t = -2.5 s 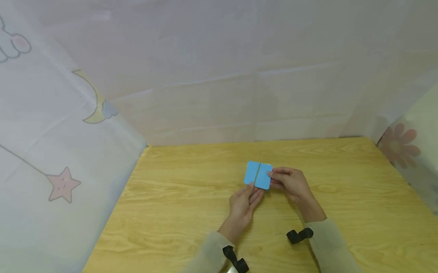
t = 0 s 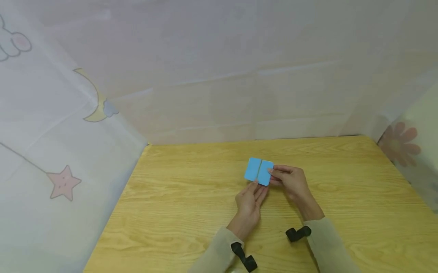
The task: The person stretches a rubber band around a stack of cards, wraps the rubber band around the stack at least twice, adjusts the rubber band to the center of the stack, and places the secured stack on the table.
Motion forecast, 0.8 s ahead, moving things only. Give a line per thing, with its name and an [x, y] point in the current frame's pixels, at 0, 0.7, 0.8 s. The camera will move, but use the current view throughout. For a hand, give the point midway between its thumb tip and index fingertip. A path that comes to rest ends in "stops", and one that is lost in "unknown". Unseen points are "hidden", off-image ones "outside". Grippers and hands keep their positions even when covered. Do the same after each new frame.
left hand: [261, 180] [246, 173] [245, 173]

